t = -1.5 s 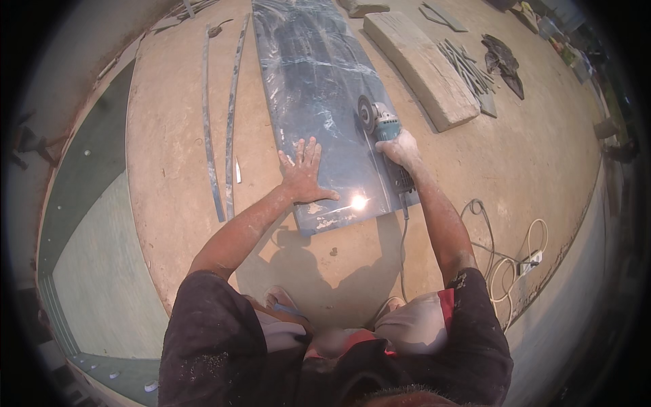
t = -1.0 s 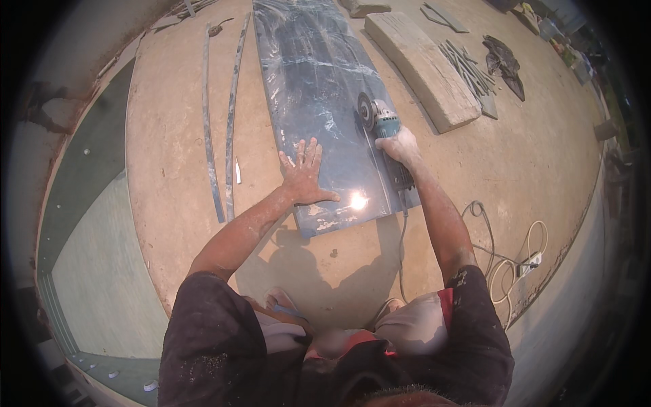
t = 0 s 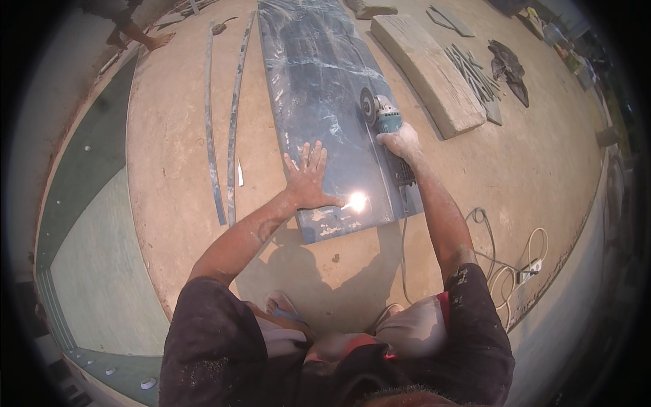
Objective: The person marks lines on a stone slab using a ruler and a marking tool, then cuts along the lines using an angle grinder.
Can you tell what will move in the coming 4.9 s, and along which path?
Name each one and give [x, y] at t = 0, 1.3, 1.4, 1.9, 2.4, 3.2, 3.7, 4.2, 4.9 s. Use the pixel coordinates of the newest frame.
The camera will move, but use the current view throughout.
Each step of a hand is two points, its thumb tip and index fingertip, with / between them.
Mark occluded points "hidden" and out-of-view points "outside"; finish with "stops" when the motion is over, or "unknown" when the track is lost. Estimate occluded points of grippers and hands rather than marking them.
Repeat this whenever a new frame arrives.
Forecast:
teal angle grinder: [388, 119] [384, 108] [385, 108] [388, 109] [383, 112] [382, 108] [379, 104] [378, 98] [376, 93]
right hand: [382, 140]/[395, 131] [379, 127]/[393, 119] [379, 126]/[392, 119] [381, 126]/[394, 116] [377, 126]/[390, 116] [374, 122]/[390, 114] [373, 118]/[388, 111] [369, 112]/[386, 106] [367, 107]/[384, 99]

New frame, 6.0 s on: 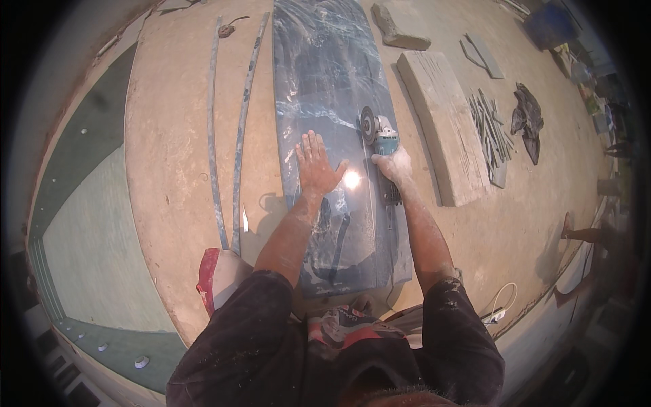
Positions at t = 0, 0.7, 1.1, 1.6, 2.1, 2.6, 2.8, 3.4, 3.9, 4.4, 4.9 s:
teal angle grinder: [387, 140] [384, 132] [384, 129] [385, 126] [383, 122] [382, 117] [382, 114] [381, 106] [380, 100] [379, 95] [377, 89]
right hand: [375, 159]/[392, 147] [374, 149]/[391, 142] [373, 146]/[391, 138] [373, 144]/[389, 136] [373, 140]/[390, 133] unknown

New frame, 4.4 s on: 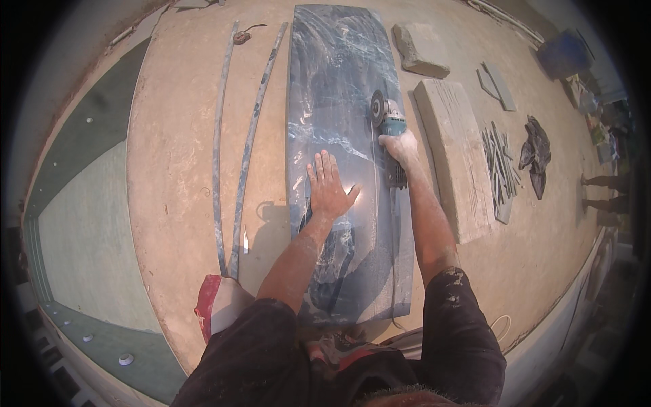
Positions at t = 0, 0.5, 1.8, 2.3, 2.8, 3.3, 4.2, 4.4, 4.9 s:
teal angle grinder: [394, 123] [392, 117] [393, 106] [393, 105] [396, 107] [393, 104] [393, 96] stops
left hand: [358, 185]/[329, 156] [358, 184]/[329, 156] [354, 113]/[329, 90] [345, 90]/[324, 68] [340, 82]/[319, 62] unknown
right hand: [383, 140]/[396, 136] [382, 133]/[394, 130] [381, 120]/[397, 116] [383, 118]/[398, 115] [384, 118]/[400, 114] [383, 114]/[397, 110] [381, 106]/[397, 102] [381, 105]/[397, 101] [380, 101]/[396, 97]

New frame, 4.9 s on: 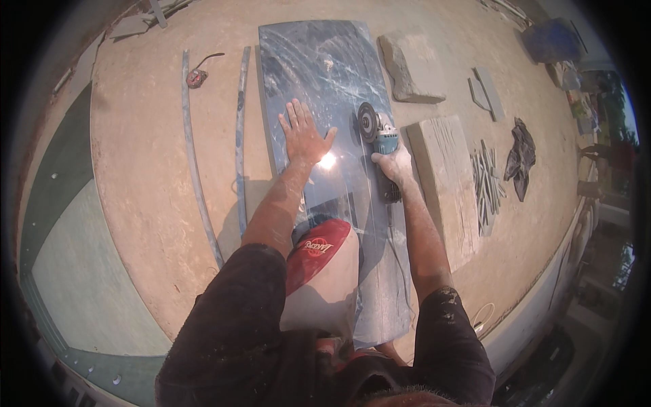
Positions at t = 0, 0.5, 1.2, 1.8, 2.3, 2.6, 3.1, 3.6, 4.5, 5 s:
teal angle grinder: [386, 138] [385, 131] [382, 120] [381, 112] [380, 106] [379, 104] [378, 99] [377, 93] [374, 81] [373, 76]
right hand: [376, 156]/[390, 141] [374, 147]/[389, 135] [373, 137]/[387, 129] [371, 130]/[384, 120] [370, 124]/[383, 115] [369, 120]/[382, 113] [367, 114]/[380, 105] [366, 108]/[380, 99] [364, 97]/[378, 87] [364, 93]/[379, 84]

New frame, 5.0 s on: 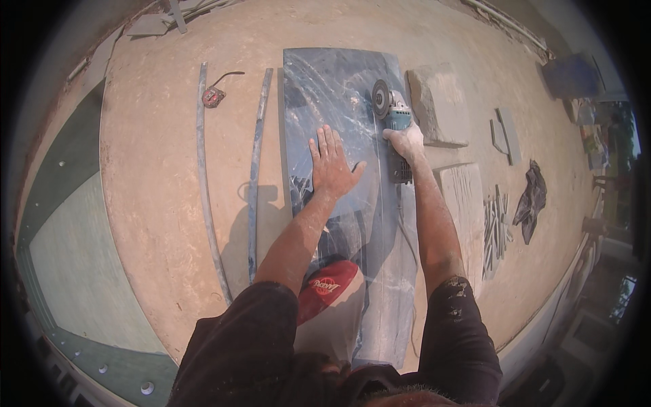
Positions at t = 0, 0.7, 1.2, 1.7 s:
teal angle grinder: [399, 116] [397, 107] [397, 101] [395, 94]
right hand: [388, 134]/[403, 124] [387, 124]/[400, 117] [386, 117]/[401, 112] [386, 111]/[399, 107]

